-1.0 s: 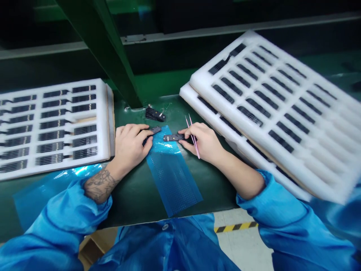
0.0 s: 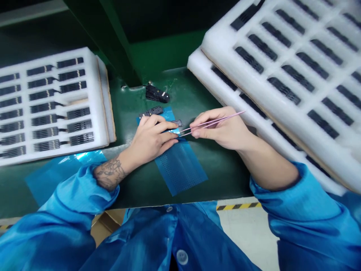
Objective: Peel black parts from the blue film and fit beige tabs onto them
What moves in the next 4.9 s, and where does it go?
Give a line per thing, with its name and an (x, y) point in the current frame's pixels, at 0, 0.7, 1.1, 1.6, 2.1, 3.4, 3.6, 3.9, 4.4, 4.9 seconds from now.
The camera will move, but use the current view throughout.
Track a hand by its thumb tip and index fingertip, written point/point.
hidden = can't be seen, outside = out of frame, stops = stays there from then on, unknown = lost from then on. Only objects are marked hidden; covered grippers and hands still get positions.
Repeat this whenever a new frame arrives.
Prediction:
right hand: (190, 138)/(190, 130) (183, 137)/(186, 132) (184, 136)/(186, 131) (184, 136)/(186, 132) (183, 136)/(186, 132) (183, 137)/(185, 132) (183, 136)/(186, 132) stops

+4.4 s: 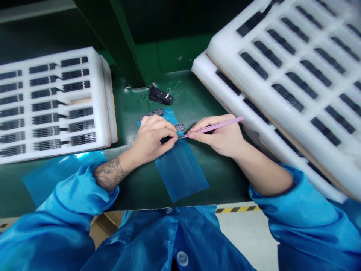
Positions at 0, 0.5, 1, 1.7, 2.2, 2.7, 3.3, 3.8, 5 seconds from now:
pink tweezers: (213, 128) (212, 128) (212, 127) (215, 120) (213, 120) (211, 121) (200, 128) (219, 118) (201, 124)
flat black part: (176, 128) (176, 128) (176, 128) (177, 130) (176, 130) (176, 131) (179, 129) (180, 127) (155, 116)
left hand: (176, 137)/(176, 139) (177, 137)/(177, 138) (177, 138)/(177, 139) (176, 136)/(179, 134) (176, 136)/(178, 134) (176, 136)/(181, 131) (171, 134)/(174, 132) (174, 132)/(177, 125) (157, 128)/(157, 123)
right hand: (186, 137)/(189, 133) (186, 136)/(189, 132) (186, 136)/(190, 133) (189, 123)/(192, 124) (188, 124)/(191, 125) (189, 123)/(193, 126) (187, 134)/(191, 131) (208, 113)/(192, 108) (186, 131)/(186, 127)

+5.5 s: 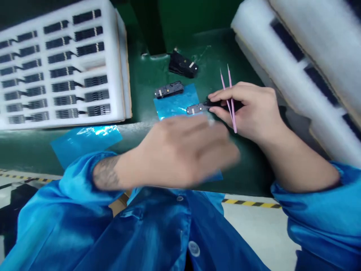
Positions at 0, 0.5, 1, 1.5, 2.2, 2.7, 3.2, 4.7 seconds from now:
pink tweezers: (230, 99) (245, 105) (240, 110) (240, 110) (268, 109) (261, 101) (260, 101) (259, 97)
blue film sheet with tabs: (183, 120) (193, 137) (194, 137) (195, 137) (185, 144) stops
flat black part: (201, 108) (196, 112) (196, 112) (196, 112) (201, 109) (202, 109) (202, 109) (168, 92)
right hand: (209, 111)/(208, 103) (220, 112)/(220, 106) (207, 120)/(209, 115) (207, 120)/(210, 115) (231, 110)/(235, 110) (225, 100)/(228, 105) (223, 102)/(226, 106) (234, 91)/(228, 96)

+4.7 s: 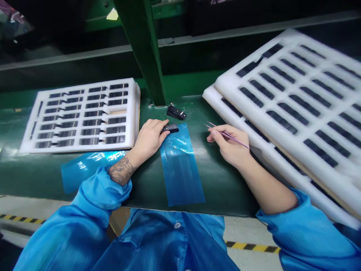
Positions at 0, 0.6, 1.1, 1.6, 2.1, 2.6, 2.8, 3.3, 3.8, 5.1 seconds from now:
pink tweezers: (227, 135) (230, 137) (208, 131) (209, 131) (210, 132) (206, 148) (211, 140) (197, 134) (205, 132) (198, 136)
blue film sheet with tabs: (180, 166) (180, 166) (180, 166) (180, 166) (180, 166) (180, 166) (180, 166) (173, 153) (174, 154) (193, 172)
flat black part: (169, 128) (171, 137) (112, 113) hidden hidden hidden hidden hidden hidden hidden
flat black part: (169, 128) (171, 137) (112, 112) hidden hidden hidden hidden hidden hidden hidden
stack of flat black parts: hidden hidden hidden hidden hidden (179, 132) (187, 130) (184, 132) (189, 128) (180, 133)
flat black part: hidden hidden hidden hidden hidden hidden hidden hidden (189, 127) (180, 132)
left hand: (168, 131)/(168, 123) (170, 142)/(172, 138) (110, 116)/(113, 106) (110, 106)/(114, 107) (114, 107)/(116, 103) (177, 138)/(169, 136) (191, 134)/(183, 129) (180, 139)/(180, 134) (176, 150)/(172, 129) (182, 160)/(180, 145)
right hand: (211, 130)/(209, 132) (210, 131)/(208, 133) (196, 129)/(194, 128) (196, 130)/(194, 130) (197, 132)/(195, 132) (183, 153)/(198, 143) (190, 140)/(199, 138) (192, 137)/(191, 137) (198, 132)/(199, 133) (190, 137)/(193, 140)

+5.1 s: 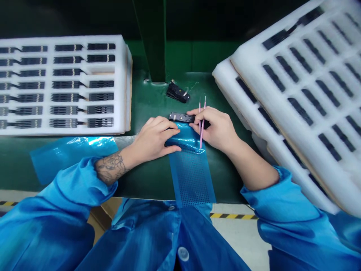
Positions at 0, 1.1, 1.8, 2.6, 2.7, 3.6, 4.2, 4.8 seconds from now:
pink tweezers: (201, 123) (213, 134) (210, 136) (225, 120) stops
blue film sheet with tabs: (191, 162) (188, 157) (188, 156) (195, 155) stops
left hand: (181, 149)/(179, 133) (179, 142)/(177, 137) (179, 142)/(177, 138) (175, 129)/(182, 123) (176, 129)/(182, 123) (176, 129)/(182, 124) (175, 129)/(182, 124) (176, 128)/(189, 121)
right hand: (193, 124)/(196, 127) (188, 140)/(190, 135) (187, 140)/(188, 138) (203, 117)/(204, 121) (202, 117)/(204, 121) (201, 117)/(203, 120) stops

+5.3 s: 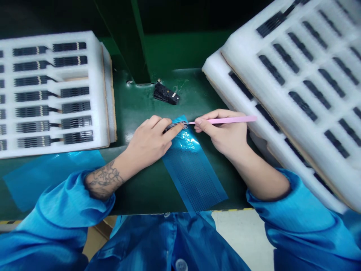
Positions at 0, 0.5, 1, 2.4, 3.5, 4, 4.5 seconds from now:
pink tweezers: (222, 120) (221, 121) (234, 122) (219, 121) (215, 150) (203, 141) (206, 140)
blue film sheet with tabs: (192, 166) (192, 166) (192, 166) (192, 166) (182, 163) (184, 167) (186, 167)
flat black part: (176, 126) (177, 128) (178, 128) (193, 113) (189, 119) stops
left hand: (169, 135)/(182, 125) (168, 134)/(176, 127) (169, 134)/(177, 127) (165, 131)/(168, 129) (168, 149)/(169, 137) (172, 148)/(173, 140) (174, 148)/(174, 140)
right hand: (194, 119)/(198, 124) (194, 121)/(197, 124) (203, 116)/(199, 117) (201, 119)/(202, 121) (199, 149)/(181, 140) (179, 145)/(180, 142) (179, 144)/(180, 142)

